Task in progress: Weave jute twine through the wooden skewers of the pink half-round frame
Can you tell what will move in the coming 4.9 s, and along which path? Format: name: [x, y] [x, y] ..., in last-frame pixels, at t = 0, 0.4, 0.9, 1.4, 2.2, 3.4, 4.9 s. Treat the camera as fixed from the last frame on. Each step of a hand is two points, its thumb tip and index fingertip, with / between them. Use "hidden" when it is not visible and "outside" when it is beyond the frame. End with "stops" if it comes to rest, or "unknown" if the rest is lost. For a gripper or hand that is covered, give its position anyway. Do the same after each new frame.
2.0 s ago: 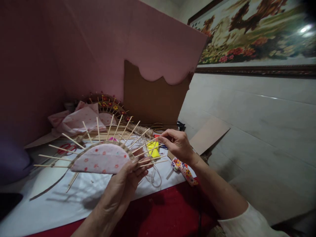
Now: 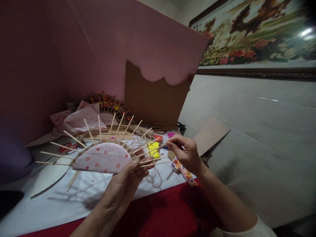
pink half-round frame with wooden skewers: [103, 157] [103, 157] [103, 158] [107, 157] [104, 157] [114, 154] [116, 150]
left hand: [140, 158]/[143, 151] [141, 158]/[146, 152] [139, 159]/[145, 152] [142, 160]/[148, 150] [142, 161]/[151, 157] [147, 165]/[148, 151] [147, 166]/[152, 156]
right hand: [167, 143]/[168, 147] [159, 139]/[159, 143] [160, 139]/[159, 141] [150, 146]/[150, 149] [159, 136]/[162, 140] [152, 144]/[155, 149] [154, 145]/[157, 149]

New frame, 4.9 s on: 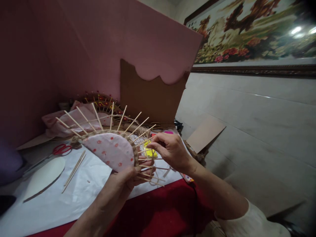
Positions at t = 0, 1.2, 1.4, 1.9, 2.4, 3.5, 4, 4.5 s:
pink half-round frame with wooden skewers: [111, 150] [112, 151] [113, 151] [113, 152] [113, 151] [119, 153] [122, 153] [124, 155]
jute twine strand: [153, 159] [155, 154] [155, 154] [155, 155] [156, 154] [157, 157] [162, 157] [164, 158]
left hand: [143, 165]/[148, 155] [141, 167]/[148, 159] [142, 168]/[148, 158] [142, 169]/[150, 161] [145, 169]/[148, 160] [149, 171]/[153, 167] [150, 175]/[152, 167] [149, 180]/[156, 174]
right hand: [149, 144]/[153, 148] [159, 139]/[159, 139] [155, 142]/[156, 142] [153, 142]/[154, 142] [159, 132]/[159, 136] [154, 137]/[152, 140] [161, 132]/[164, 134] [162, 133]/[164, 136]

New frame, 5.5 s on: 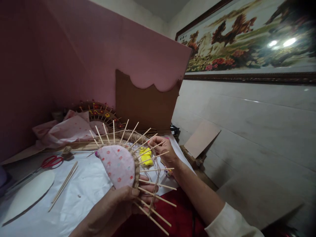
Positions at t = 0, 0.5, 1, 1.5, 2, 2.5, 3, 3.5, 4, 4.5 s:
pink half-round frame with wooden skewers: [118, 165] [118, 162] [115, 162] [104, 161] [106, 161] [104, 161] [103, 162] [114, 161] [110, 160] [108, 160]
jute twine strand: [157, 168] [152, 166] [149, 165] [147, 166] [148, 167] [148, 167] [148, 167] [153, 163] [150, 162] [149, 163]
left hand: [141, 193]/[149, 182] [135, 187]/[142, 177] [133, 184]/[139, 178] [134, 179]/[142, 168] [137, 178]/[144, 170] [137, 179]/[144, 164] [134, 180]/[142, 170] [138, 184]/[143, 175] [137, 181]/[141, 172] [135, 181]/[143, 174]
right hand: [149, 142]/[150, 146] [148, 147]/[150, 152] [151, 151]/[152, 150] [153, 161]/[148, 158] [151, 162]/[150, 159] [152, 162]/[150, 159] [156, 159]/[154, 156] [178, 127]/[162, 133] [187, 130]/[175, 133] [187, 132]/[180, 140]

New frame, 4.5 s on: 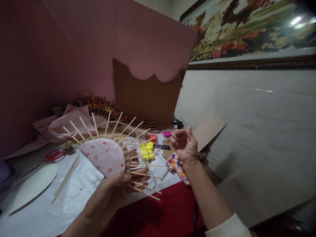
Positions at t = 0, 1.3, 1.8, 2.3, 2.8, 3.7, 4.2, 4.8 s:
pink half-round frame with wooden skewers: [104, 155] [104, 155] [105, 156] [103, 156] [103, 155] [103, 156] [95, 159] [92, 161]
left hand: [133, 176]/[141, 169] [134, 176]/[140, 166] [135, 175]/[143, 168] [133, 173]/[140, 164] [134, 174]/[140, 165] [133, 175]/[140, 164] [133, 175]/[140, 170] [135, 172]/[139, 159]
right hand: [190, 125]/[182, 134] [159, 142]/[160, 147] [156, 142]/[156, 146] [161, 141]/[161, 147] [161, 142]/[163, 148] [161, 143]/[161, 149] [163, 147]/[165, 160] [145, 155]/[146, 160]

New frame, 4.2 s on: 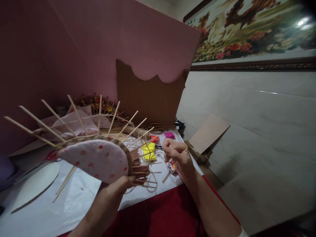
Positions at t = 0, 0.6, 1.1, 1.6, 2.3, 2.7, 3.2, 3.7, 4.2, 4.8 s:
left hand: [135, 176]/[142, 171] [136, 173]/[140, 160] [136, 173]/[140, 155] [137, 172]/[137, 154] [136, 172]/[138, 157] [135, 173]/[140, 157] [134, 173]/[138, 157] [137, 172]/[135, 155] [136, 173]/[139, 159] [135, 173]/[141, 159]
right hand: [165, 149]/[167, 162] [147, 156]/[148, 161] [150, 153]/[153, 162] [151, 152]/[152, 161] [148, 154]/[151, 161] [150, 152]/[154, 161] [151, 152]/[153, 159] [148, 155]/[152, 159] [149, 153]/[151, 155] [149, 152]/[150, 154]

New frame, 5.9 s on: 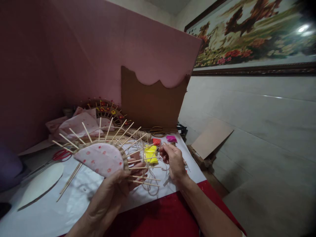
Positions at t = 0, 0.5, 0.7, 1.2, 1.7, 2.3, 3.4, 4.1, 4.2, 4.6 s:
left hand: [133, 172]/[139, 159] [131, 171]/[138, 161] [129, 170]/[136, 157] [132, 171]/[138, 160] [133, 172]/[139, 162] [133, 172]/[139, 162] [139, 176]/[144, 163] [132, 173]/[139, 162] stops
right hand: [163, 142]/[161, 150] [159, 150]/[154, 149] [165, 149]/[160, 149] [164, 152]/[160, 155] [163, 156]/[159, 159] [159, 154]/[157, 152] [150, 160]/[152, 161] [164, 149]/[158, 147] [159, 150]/[153, 148] [153, 160]/[157, 155]

